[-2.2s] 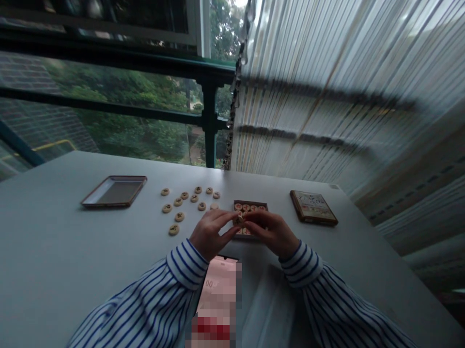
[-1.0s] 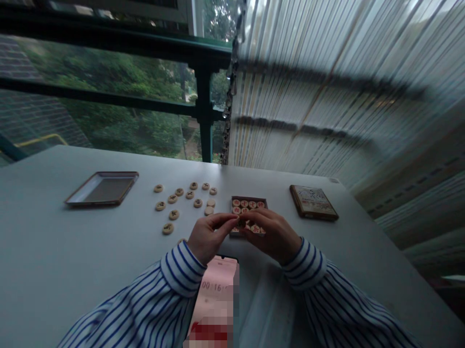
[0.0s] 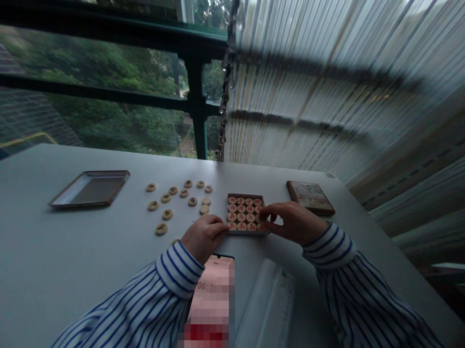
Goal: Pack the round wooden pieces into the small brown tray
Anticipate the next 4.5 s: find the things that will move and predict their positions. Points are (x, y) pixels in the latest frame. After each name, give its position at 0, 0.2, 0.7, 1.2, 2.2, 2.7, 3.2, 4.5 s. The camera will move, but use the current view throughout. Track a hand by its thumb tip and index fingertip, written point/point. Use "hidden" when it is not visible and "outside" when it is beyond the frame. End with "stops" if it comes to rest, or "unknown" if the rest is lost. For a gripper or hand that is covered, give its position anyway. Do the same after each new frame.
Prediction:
round wooden chess piece: (262, 216) (263, 218) (264, 222) (264, 223) (264, 224) (264, 223) (259, 227) (259, 227)
left hand: (227, 230)/(230, 228) (226, 229)/(230, 228) (227, 230)/(230, 228) (227, 229)/(230, 229) (227, 229)/(231, 229) (228, 230)/(230, 229) (203, 206)/(204, 203) (209, 220)/(209, 221)
right hand: (265, 223)/(258, 216) (266, 225)/(260, 219) (265, 228)/(261, 225) (266, 230)/(260, 225) (265, 229)/(261, 226) (265, 229)/(261, 226) (270, 214)/(268, 215) (230, 211)/(227, 210)

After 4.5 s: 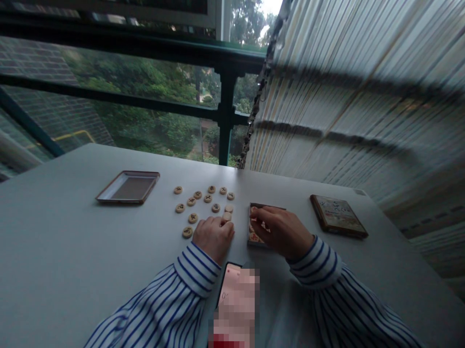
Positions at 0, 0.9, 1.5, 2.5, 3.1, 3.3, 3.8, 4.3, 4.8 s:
round wooden chess piece: (227, 224) (235, 220) (234, 217) (243, 224) (248, 228) (250, 229) (257, 234) (259, 235) (266, 232)
left hand: (232, 229)/(231, 229) (237, 222)/(237, 218) (234, 213)/(235, 212) (243, 220)/(242, 215) (254, 230)/(247, 225) (255, 230)/(249, 227) (255, 231)/(256, 231) (256, 233)/(257, 232) (254, 235)/(253, 232)
right hand: (255, 223)/(252, 221) (254, 224)/(250, 221) (252, 225)/(247, 220) (249, 223)/(244, 219) (256, 234)/(248, 230) (256, 241)/(250, 232) (262, 245)/(257, 234) (263, 245)/(258, 235) (268, 241)/(263, 232)

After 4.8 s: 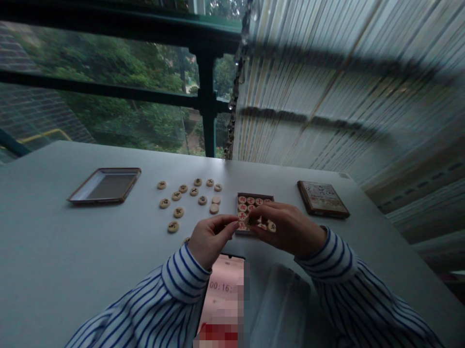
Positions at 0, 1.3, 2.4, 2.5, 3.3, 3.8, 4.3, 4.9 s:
round wooden chess piece: (252, 219) (264, 221) (264, 223) stops
left hand: (240, 224)/(240, 221) (234, 231)/(236, 224) (235, 230)/(238, 225) (234, 230)/(237, 224) (235, 230)/(238, 224) (235, 230)/(238, 224) (233, 226)/(233, 218) (195, 194)/(192, 188)
right hand: (253, 229)/(249, 220) (263, 227)/(264, 224) (268, 228)/(261, 226) (267, 228)/(262, 226) (267, 229)/(262, 228) (267, 228)/(262, 227) (271, 217)/(265, 215) (267, 209)/(262, 208)

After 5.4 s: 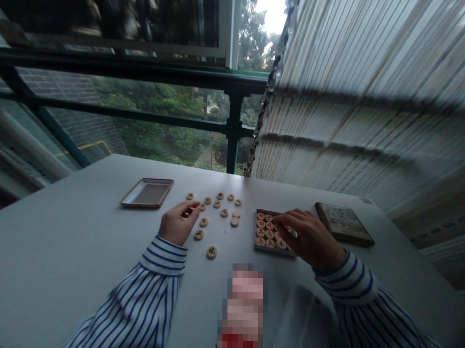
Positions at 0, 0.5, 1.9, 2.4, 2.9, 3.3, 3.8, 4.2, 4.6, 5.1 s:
round wooden chess piece: (203, 221) (203, 221) (204, 221) (207, 216) (208, 214) (215, 217) (229, 223) (244, 222) (255, 224) (256, 231)
left hand: (200, 207)/(199, 203) (200, 217)/(202, 208) (207, 222)/(207, 213) (208, 218)/(208, 208) (210, 216)/(208, 206) (217, 220)/(215, 209) (230, 228)/(229, 216) (245, 226)/(244, 214) (257, 227)/(255, 216) (257, 236)/(257, 224)
right hand: (279, 226)/(272, 222) (239, 222)/(234, 218) (224, 231)/(220, 229) (224, 229)/(219, 227) (230, 222)/(224, 220) (250, 216)/(245, 213) (263, 220)/(258, 217) (272, 222)/(266, 220) (275, 222)/(270, 219) (263, 229)/(260, 229)

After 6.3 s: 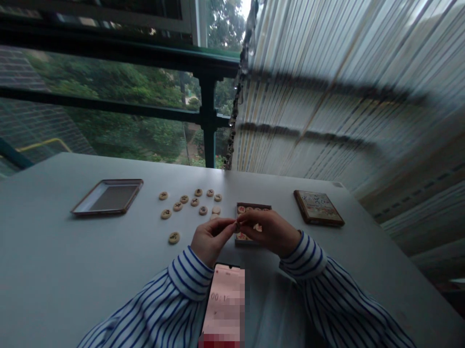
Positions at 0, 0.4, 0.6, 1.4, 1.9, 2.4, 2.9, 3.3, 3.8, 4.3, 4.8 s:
round wooden chess piece: (238, 226) (237, 227) (237, 227) (247, 224) (251, 227) (251, 230) stops
right hand: (242, 228)/(235, 224) (241, 230)/(237, 226) (239, 234)/(236, 225) (248, 229)/(245, 223) (252, 235)/(251, 231) (252, 236)/(252, 232) stops

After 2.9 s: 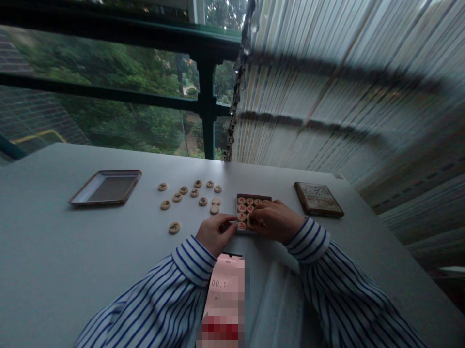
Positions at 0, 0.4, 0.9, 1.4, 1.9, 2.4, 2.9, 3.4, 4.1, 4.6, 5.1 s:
left hand: (236, 225)/(238, 219) (236, 225)/(238, 220) (237, 225)/(238, 220) (236, 224)/(238, 220) (237, 225)/(238, 220) (229, 216)/(231, 213) (203, 196)/(201, 191) (209, 210)/(208, 200) (217, 213)/(217, 210) (217, 212)/(219, 210) (216, 206)/(217, 202)
right hand: (254, 227)/(253, 224) (254, 227)/(252, 224) (254, 227)/(252, 227) (254, 227)/(251, 227) (255, 227)/(252, 225) (259, 213)/(255, 213) (258, 204)/(255, 204) (248, 205)/(244, 203) (233, 206)/(228, 204) (235, 204)/(231, 202) (236, 203)/(232, 200)

